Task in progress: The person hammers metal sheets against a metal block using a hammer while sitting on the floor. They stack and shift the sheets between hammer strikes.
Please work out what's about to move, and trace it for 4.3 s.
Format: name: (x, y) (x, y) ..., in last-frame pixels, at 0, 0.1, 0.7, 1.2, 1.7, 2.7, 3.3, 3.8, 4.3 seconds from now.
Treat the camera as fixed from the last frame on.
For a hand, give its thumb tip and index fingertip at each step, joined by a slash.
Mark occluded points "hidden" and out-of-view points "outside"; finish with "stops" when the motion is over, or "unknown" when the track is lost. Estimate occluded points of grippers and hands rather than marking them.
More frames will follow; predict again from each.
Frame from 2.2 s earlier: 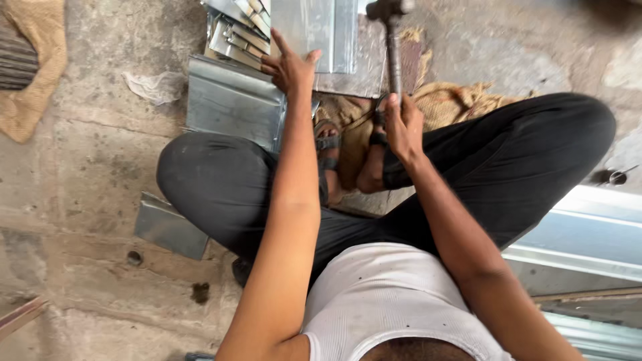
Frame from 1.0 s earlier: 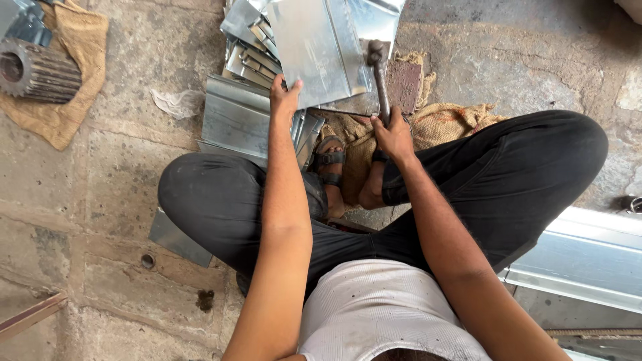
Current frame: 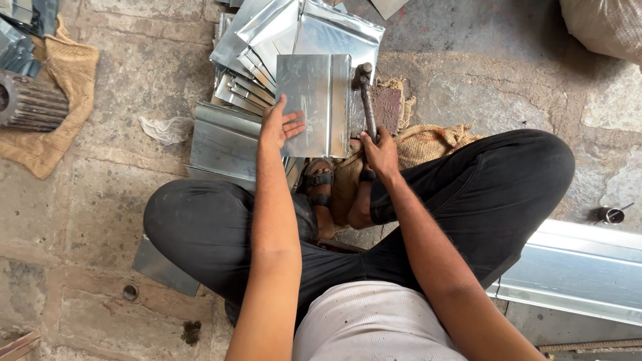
hammer: (367, 100) (367, 100) (372, 102) (365, 105) (364, 102) (351, 101) (498, 159) (427, 83) (345, 69)
ridged galvanized metal sheet: (313, 105) (314, 103) (296, 80) (307, 97) (306, 87) (308, 73) (311, 73) (312, 72) (314, 67)
left hand: (282, 95)/(279, 103) (269, 89)/(270, 97) (281, 80)/(275, 63) (293, 110)/(270, 107) (303, 98)/(272, 98) (308, 80)/(282, 72) (315, 78)/(279, 70) (315, 77)/(277, 72) (314, 75)/(280, 86)
right hand: (364, 134)/(368, 135) (366, 131)/(367, 135) (376, 127)/(372, 140) (367, 132)/(369, 138) (363, 132)/(368, 141) (358, 118)/(360, 137) (440, 161)/(408, 133) (403, 115)/(384, 111) (359, 107)/(366, 133)

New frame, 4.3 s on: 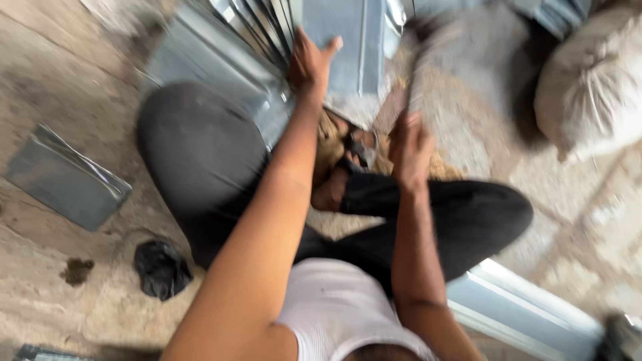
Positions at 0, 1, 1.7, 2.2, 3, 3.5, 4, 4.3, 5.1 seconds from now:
hammer: (417, 75) (532, 199) (474, 141) (576, 203) (377, 125) (558, 207) (547, 127) (375, 108) (402, 94)
ridged galvanized metal sheet: (342, 42) (341, 52) (343, 57) (342, 57) (345, 59) (343, 65) (343, 65) (342, 59) (342, 52)
left hand: (339, 50)/(295, 37) (338, 49)/(292, 35) (338, 50)/(295, 39) (338, 51)/(294, 39) (339, 52)/(297, 43) (335, 58)/(297, 52) (334, 57)/(294, 46) (335, 52)/(301, 51) (330, 57)/(294, 49)
right hand: (412, 118)/(400, 143) (462, 168)/(447, 151) (419, 157)/(407, 157) (522, 196)/(497, 169) (374, 153)/(370, 165) (519, 203)/(494, 162) (499, 152)/(472, 140) (382, 130)/(374, 146) (401, 136)/(391, 156)

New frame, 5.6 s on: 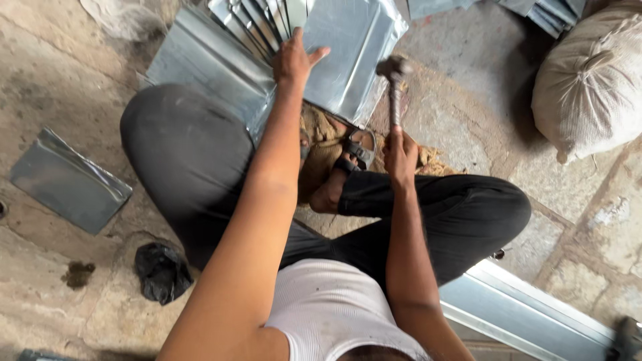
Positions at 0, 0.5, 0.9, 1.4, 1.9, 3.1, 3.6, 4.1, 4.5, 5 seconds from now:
hammer: (395, 100) (424, 105) (386, 101) (405, 108) (372, 107) (366, 114) (538, 241) (544, 157) (362, 111) (435, 125)
ridged galvanized metal sheet: (343, 58) (339, 80) (351, 73) (336, 64) (337, 53) (348, 45) (350, 54) (352, 58) (353, 54) (356, 62)
left hand: (327, 49)/(297, 27) (323, 42)/(326, 30) (366, 87)/(362, 58) (327, 84)/(303, 24) (319, 57)/(287, 52) (322, 33)/(311, 38) (322, 36)/(308, 37) stops
right hand: (399, 128)/(388, 144) (411, 132)/(398, 143) (383, 127)/(372, 143) (387, 131)/(381, 141) (367, 132)/(365, 136) (365, 134)/(360, 144) (506, 205)/(478, 179) (509, 177)/(496, 150) (370, 129)/(369, 146) (393, 137)/(386, 138)

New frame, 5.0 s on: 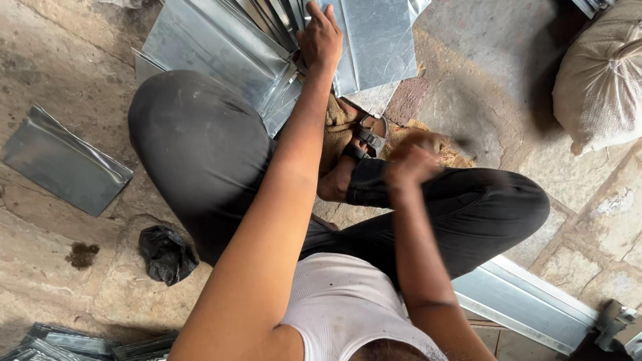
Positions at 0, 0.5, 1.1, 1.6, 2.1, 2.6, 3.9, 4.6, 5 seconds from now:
hammer: (456, 125) (579, 205) (572, 173) (499, 92) (418, 93) (379, 110) (390, 112) (396, 128) (418, 131)
ridged galvanized metal sheet: (367, 39) (366, 42) (368, 40) (371, 40) (366, 39) (373, 46) (354, 17) (373, 35) (349, 39)
left hand: (328, 10)/(318, 9) (329, 14)/(318, 13) (329, 13)/(319, 14) (330, 11)/(319, 12) (327, 12)/(317, 11) (335, 15)/(330, 21) outside (375, 56)/(381, 55) (338, 79)/(354, 59)
right hand: (409, 135)/(401, 135) (541, 194)/(519, 161) (516, 175)/(494, 154) (466, 141)/(444, 144) (410, 127)/(401, 135) (384, 138)/(379, 146) (381, 139)/(379, 146) (397, 128)/(385, 139) (407, 136)/(397, 145)

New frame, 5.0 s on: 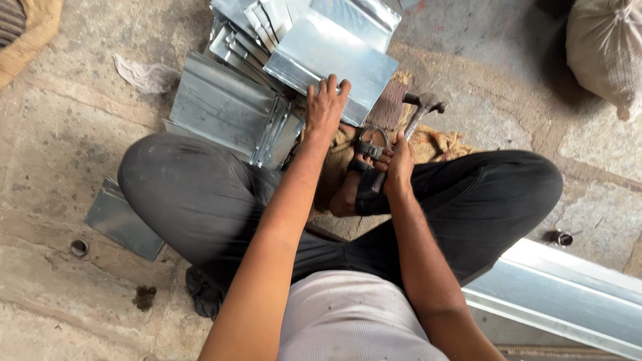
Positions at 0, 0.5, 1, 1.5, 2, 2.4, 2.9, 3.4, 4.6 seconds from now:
hammer: (412, 126) (376, 111) (360, 123) (385, 108) (549, 163) (438, 52) (381, 82) (389, 95) (429, 47)
ridged galvanized metal sheet: (331, 66) (322, 54) (333, 52) (335, 56) (329, 60) (326, 63) (320, 59) (323, 63) (320, 59)
left hand: (331, 101)/(340, 81) (325, 86)/(326, 75) (324, 84)/(302, 18) (335, 89)/(293, 45) (327, 94)/(287, 52) (323, 92)/(286, 50) (321, 97)/(283, 55) (323, 100)/(283, 59) (324, 97)/(284, 60)
right hand: (402, 134)/(396, 144) (369, 135)/(372, 137) (359, 146)/(364, 145) (382, 134)/(377, 137) (478, 148)/(466, 111) (429, 97)/(422, 108) (394, 108)/(387, 124) (397, 113)/(393, 123) (421, 102)/(413, 119)

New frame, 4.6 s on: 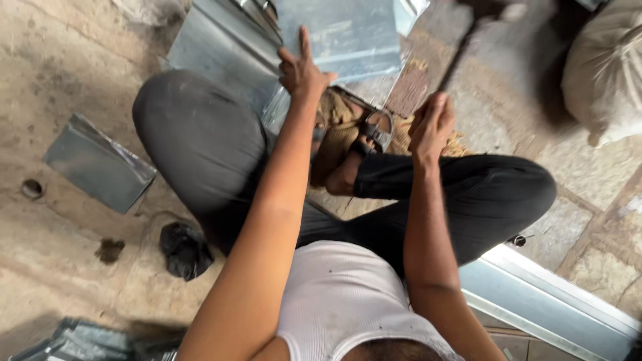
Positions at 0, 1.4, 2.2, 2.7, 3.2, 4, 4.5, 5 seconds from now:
hammer: (461, 52) (530, 100) (616, 117) (499, 44) (414, 80) (511, 103) (431, 73) (371, 108)
ridged galvanized metal sheet: (339, 38) (350, 23) (350, 11) (349, 15) (344, 26) (348, 10) outside (324, 4)
left hand: (334, 80)/(301, 31) (339, 46)/(304, 42) (341, 41)/(310, 37) (340, 37)/(309, 33) (337, 45)/(302, 38) (332, 33)/(302, 25) (329, 32)/(301, 23) (293, 34)/(285, 27)
right hand: (441, 106)/(427, 122) (476, 149)/(456, 145) (553, 135)/(530, 117) (464, 107)/(447, 119) (413, 116)/(402, 131) (462, 141)/(438, 139) (409, 128)/(398, 146) (365, 138)/(363, 147)

